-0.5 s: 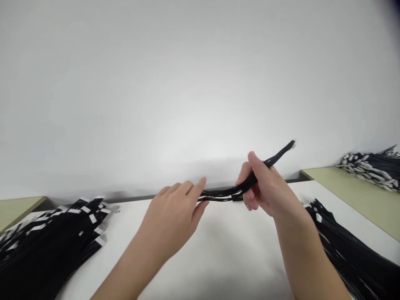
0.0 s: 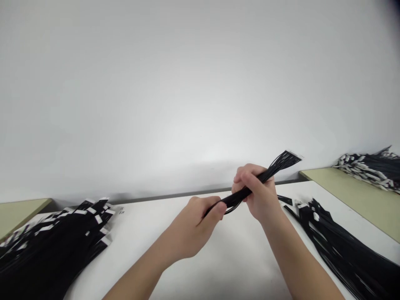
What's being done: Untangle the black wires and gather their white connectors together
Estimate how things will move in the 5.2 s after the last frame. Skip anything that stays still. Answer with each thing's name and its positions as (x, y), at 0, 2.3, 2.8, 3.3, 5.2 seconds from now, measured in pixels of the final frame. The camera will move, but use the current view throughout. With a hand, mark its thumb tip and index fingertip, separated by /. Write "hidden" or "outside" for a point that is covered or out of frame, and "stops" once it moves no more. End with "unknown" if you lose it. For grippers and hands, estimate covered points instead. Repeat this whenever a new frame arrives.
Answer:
right hand: (237, 175)/(237, 187) outside outside (104, 268)/(107, 271) (103, 278)/(104, 279)

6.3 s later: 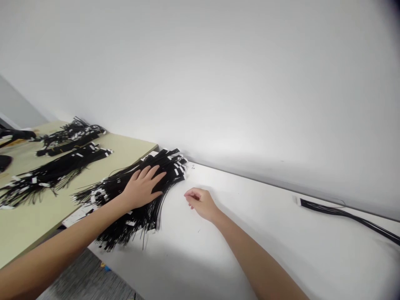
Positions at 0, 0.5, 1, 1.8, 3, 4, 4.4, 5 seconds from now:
black wire harness with white connectors: hidden hidden hidden hidden hidden (173, 126) (256, 145) (260, 138)
left hand: (160, 188)/(164, 171) (146, 201)/(151, 175) (140, 214)/(155, 201) (136, 235)/(150, 218) (140, 159)/(137, 158) (162, 73)/(173, 99) (217, 117)/(225, 120) (241, 112)/(245, 114)
right hand: (186, 199)/(185, 199) (185, 200)/(185, 200) (186, 200)/(185, 200) (186, 203)/(183, 202) (184, 203)/(180, 204) (251, 163)/(244, 160) (354, 201)/(332, 202) (356, 183)/(353, 193)

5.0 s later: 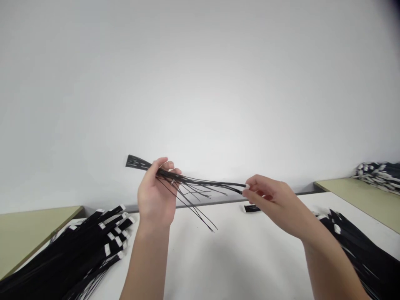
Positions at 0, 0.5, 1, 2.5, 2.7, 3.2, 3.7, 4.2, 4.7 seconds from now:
black wire harness with white connectors: (181, 178) (187, 174) (216, 195) (223, 195) (227, 195) (225, 195) (223, 198) (208, 192) (190, 194)
left hand: (160, 162)/(165, 162) (174, 163)/(183, 158) (223, 182)/(220, 189) (226, 186)/(225, 190) (222, 189)/(218, 195) (225, 190)/(220, 199) (226, 188)/(214, 200) (209, 171)/(194, 190) (178, 160)/(168, 181)
right hand: (245, 191)/(249, 198) (251, 173)/(255, 181) (225, 201)/(219, 192) (238, 184)/(241, 195) (241, 185)/(244, 193) (234, 186)/(232, 195) (228, 193)/(233, 206) (228, 199)/(226, 202) (220, 234)/(227, 228)

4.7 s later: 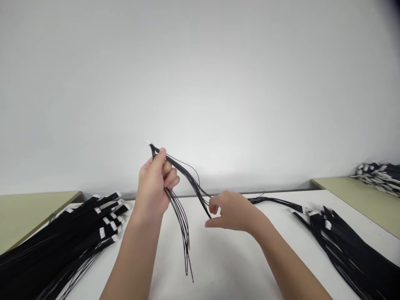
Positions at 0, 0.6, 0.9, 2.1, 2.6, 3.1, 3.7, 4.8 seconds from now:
black wire harness with white connectors: (180, 183) (181, 171) (199, 165) (219, 215) (226, 214) (221, 214) (209, 202) (214, 201)
left hand: (168, 149)/(157, 170) (160, 149)/(164, 167) (174, 155)/(181, 155) (220, 189)/(219, 198) unknown
right hand: (209, 224)/(217, 218) (248, 177)/(251, 180) (291, 157)/(291, 161) (227, 186)/(226, 194) (229, 190)/(232, 198) (229, 188)/(230, 193) (218, 184)/(226, 188) (207, 187)/(210, 197)

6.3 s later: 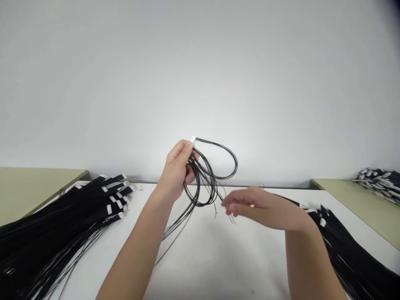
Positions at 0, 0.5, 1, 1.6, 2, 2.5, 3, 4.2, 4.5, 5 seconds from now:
black wire harness with white connectors: (201, 177) (221, 240) (219, 242) (215, 234) (215, 232) (210, 231) (210, 232) (211, 232) (216, 237) (220, 244)
left hand: (193, 141)/(194, 154) (214, 205)/(217, 215) (216, 212)/(218, 221) (213, 206)/(215, 216) (212, 209)/(215, 214) (210, 209)/(211, 215) (210, 209)/(210, 215) (211, 208)/(211, 213) (214, 211)/(216, 220) (221, 214)/(222, 225)
right hand: (230, 205)/(224, 208) (227, 210)/(225, 215) (224, 225)/(227, 225) (218, 229)/(220, 236) (222, 232)/(221, 234) (224, 234)/(219, 233) (226, 245)/(218, 240) (230, 244)/(234, 252) (218, 231)/(217, 242) (218, 235)/(221, 243)

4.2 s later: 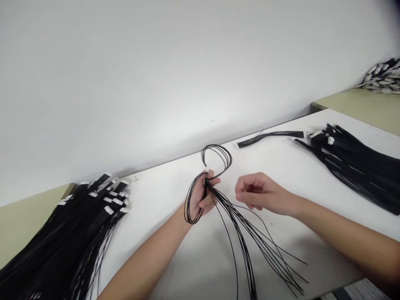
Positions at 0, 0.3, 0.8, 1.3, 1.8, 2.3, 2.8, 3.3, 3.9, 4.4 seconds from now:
black wire harness with white connectors: (216, 194) (220, 197) (227, 202) (224, 198) (225, 198) (224, 195) (231, 202) (234, 207) (236, 210) (240, 213)
left hand: (209, 172)/(210, 177) (212, 174)/(216, 182) (220, 175)/(224, 184) (218, 173)/(222, 181) (217, 172)/(222, 180) (214, 172)/(220, 178) (218, 173)/(222, 182) (220, 173)/(223, 183) (224, 176)/(227, 186) (228, 181)/(231, 191)
right hand: (236, 201)/(242, 206) (221, 192)/(223, 201) (222, 196)/(227, 201) (225, 196)/(229, 197) (228, 190)/(227, 195) (250, 171)/(252, 176) (282, 139)/(277, 138) (243, 176)/(240, 179) stops

